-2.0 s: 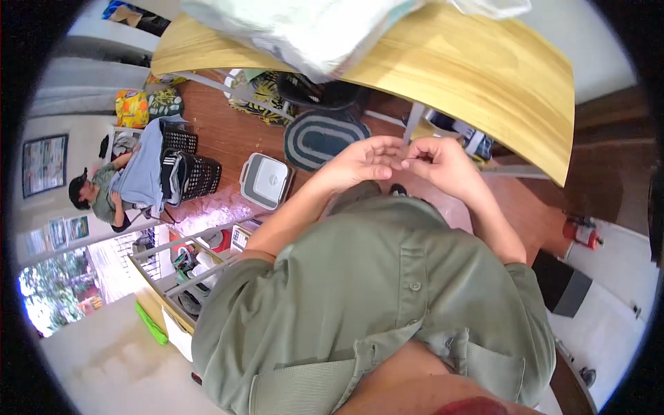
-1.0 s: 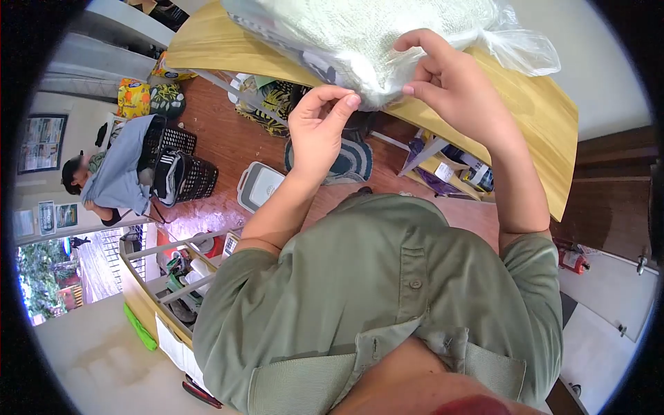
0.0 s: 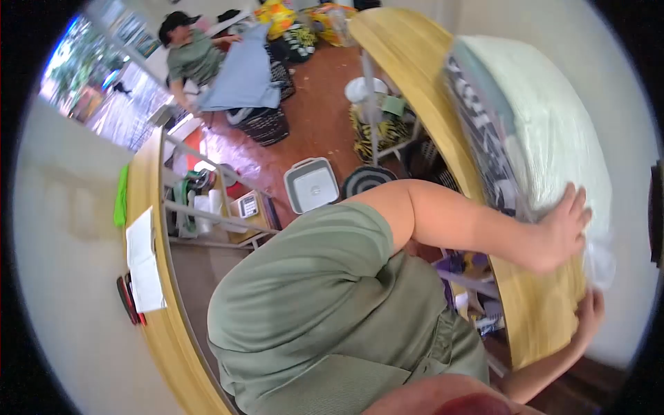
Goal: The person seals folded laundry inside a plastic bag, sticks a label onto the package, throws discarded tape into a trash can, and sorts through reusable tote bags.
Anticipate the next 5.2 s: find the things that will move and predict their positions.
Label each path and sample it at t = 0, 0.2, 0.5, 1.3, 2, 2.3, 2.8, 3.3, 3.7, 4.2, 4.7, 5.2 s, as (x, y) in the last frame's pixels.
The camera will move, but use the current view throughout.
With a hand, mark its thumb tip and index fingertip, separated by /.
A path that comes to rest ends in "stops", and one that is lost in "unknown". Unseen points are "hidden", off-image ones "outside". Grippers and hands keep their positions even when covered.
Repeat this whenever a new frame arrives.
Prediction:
clear plastic bag of folded laundry: (529, 130) (526, 131) (516, 129) (548, 154) (551, 159) (550, 159) (576, 166) (530, 152) (525, 153) (524, 161) (532, 179) (529, 199)
left hand: (557, 246)/(578, 226) (536, 228)/(560, 215) (508, 231)/(561, 199) (553, 232)/(562, 227) (578, 207)/(572, 205) (604, 177)/(603, 175) (564, 219)/(568, 221) (555, 247)/(556, 244) (558, 249)/(555, 247) (538, 274)/(523, 275) (548, 264)/(544, 251) (555, 245)/(554, 241)
right hand: (588, 289)/(585, 295) (611, 287)/(606, 281) (595, 164)/(580, 151) (572, 283)/(571, 270) (571, 211)/(579, 198) (567, 217)/(569, 210) (584, 255)/(579, 248) (559, 251)/(556, 252) (568, 269)/(573, 261) (553, 268)/(547, 271) (570, 262)/(561, 266) (548, 251)/(546, 257)

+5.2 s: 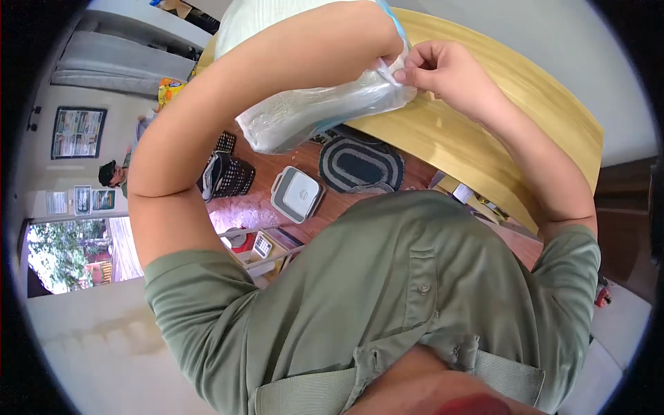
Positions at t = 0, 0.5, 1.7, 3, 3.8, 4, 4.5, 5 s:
clear plastic bag of folded laundry: (311, 67) (312, 58) (310, 50) (314, 51) (337, 52) (334, 51) (329, 51) (332, 45)
strip of clear tape: hidden hidden hidden hidden hidden (491, 226) (464, 179) (437, 43)
left hand: (366, 65)/(372, 63) (382, 56)/(383, 51) (403, 25)/(419, 14) (344, 52)/(380, 50) (387, 33)/(415, 36) (386, 33)/(415, 35) (383, 28)/(416, 27) (386, 32)/(417, 33)
right hand: (395, 75)/(413, 81) (402, 62)/(403, 70) (409, 45)/(407, 50) (460, 214)/(466, 214) (518, 206)/(522, 213) (495, 225)/(492, 227) (469, 188)/(472, 182) (460, 38)/(456, 39)

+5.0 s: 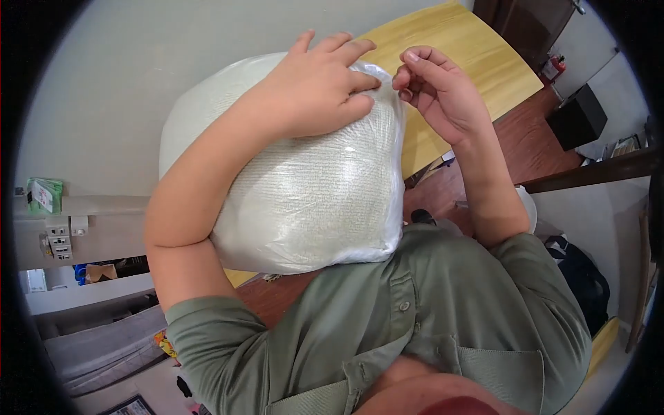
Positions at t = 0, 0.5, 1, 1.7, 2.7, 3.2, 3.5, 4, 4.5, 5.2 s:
clear plastic bag of folded laundry: (288, 164) (284, 163) (287, 164) (290, 163) (297, 151) stops
strip of clear tape: (400, 71) (379, 69) (388, 84) hidden hidden hidden hidden hidden hidden hidden
strip of clear tape: hidden hidden hidden hidden hidden hidden hidden hidden (483, 212) (484, 102)
left hand: (357, 97)/(367, 79) (361, 95)/(365, 78) (362, 103)/(367, 84) (355, 99)/(367, 77) (418, 207)/(416, 151) (532, 204)/(522, 166) (510, 251)/(501, 224) (479, 275)/(464, 258) (490, 226)/(475, 224) (490, 114)/(478, 105)
right hand: (413, 52)/(408, 56) (386, 59)/(380, 62) (408, 70)/(396, 77) (391, 86)/(392, 77) (487, 131)/(486, 130) (468, 106)/(467, 102) (476, 106)/(474, 108) (474, 138)/(474, 141) (481, 213)/(479, 212) (486, 100)/(485, 98)

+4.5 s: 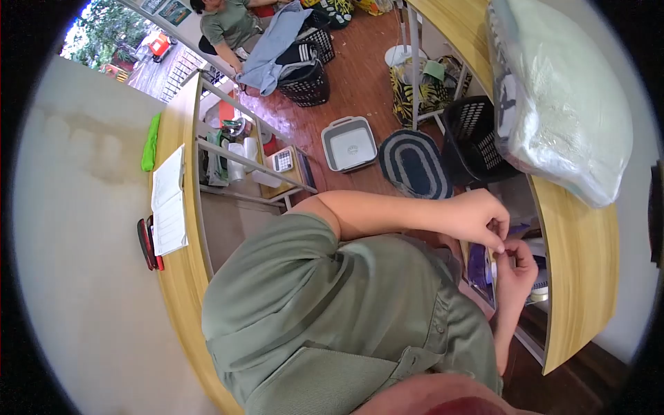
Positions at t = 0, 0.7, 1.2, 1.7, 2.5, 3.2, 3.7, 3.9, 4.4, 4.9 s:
clear plastic bag of folded laundry: (558, 102) (558, 102) (558, 102) (558, 102) (545, 115) (533, 113) stops
white label sticker with yellow backing: hidden (506, 270) (506, 270) (506, 270) (506, 270) (506, 270) (506, 270) (485, 258) (490, 226) (476, 198)
strip of clear tape: (504, 249) (600, 252) (598, 248) (612, 217) (607, 195) hidden hidden hidden hidden hidden
left hand: (496, 252)/(496, 237) (592, 256)/(600, 244) (598, 249)/(597, 243) (610, 217)/(608, 215) (597, 189)/(596, 182) (503, 252)/(505, 244) (479, 261)/(481, 254) (468, 234)/(470, 230) (465, 219)/(466, 220) (463, 210)/(466, 209)
right hand: (499, 250)/(500, 248) (602, 254)/(601, 255) (599, 247)/(600, 243) (611, 223)/(609, 222) (603, 173)/(607, 181) (531, 287)/(523, 290) (492, 266)/(488, 267) (487, 267)/(486, 270) (503, 235)/(516, 232) (468, 217)/(473, 211)

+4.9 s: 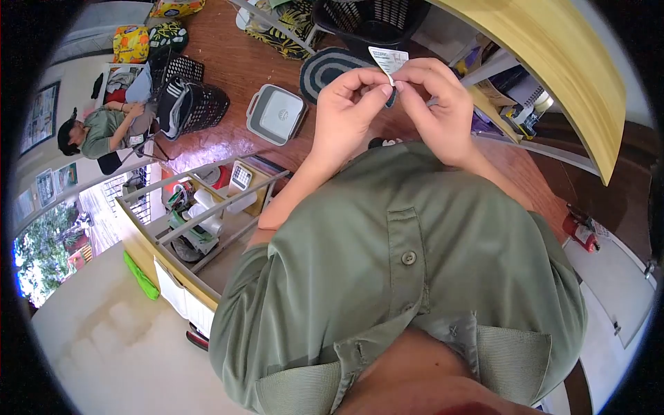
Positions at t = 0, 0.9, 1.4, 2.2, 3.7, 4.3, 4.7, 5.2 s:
white label sticker with yellow backing: (389, 64) (383, 53) (386, 58) (415, 56) (424, 64) (420, 66) (415, 61) (419, 46)
left hand: (389, 88)/(392, 84) (388, 87)/(384, 82) (383, 87)/(380, 82) (393, 78)/(392, 77) (403, 84)/(402, 81) (404, 87)/(404, 87) (403, 79)/(402, 79) (401, 70)/(400, 64)
right hand: (402, 90)/(401, 79) (401, 83)/(401, 71) (398, 81)/(400, 77) (406, 79)/(415, 75) (418, 86)/(421, 84) (413, 89)/(424, 86) (413, 76)/(415, 79) (416, 67)/(415, 66)

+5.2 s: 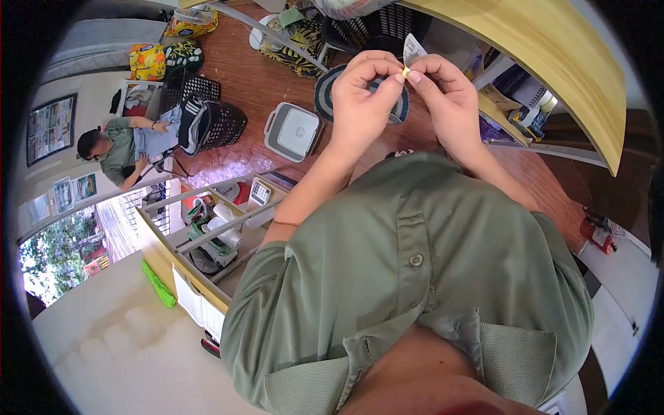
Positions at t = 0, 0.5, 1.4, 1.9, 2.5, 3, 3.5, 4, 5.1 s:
white label sticker with yellow backing: (412, 54) (411, 58) (400, 57) (405, 59) (409, 62) (415, 70) (407, 74) (401, 70) (394, 43)
left hand: (400, 78)/(398, 73) (406, 80)/(405, 81) (399, 77)/(402, 80) (403, 83)/(404, 83) (392, 70)/(396, 70) (398, 79)/(396, 78) (396, 73)/(393, 72) (396, 64)/(391, 65) (402, 74)/(396, 75)
right hand: (412, 74)/(412, 73) (420, 78)/(418, 71) (425, 71)/(424, 69) (413, 84)/(414, 82) (417, 70)/(411, 67) (421, 65)/(418, 65) (416, 71)/(416, 72) (418, 67)/(417, 70) (420, 64)/(418, 61)

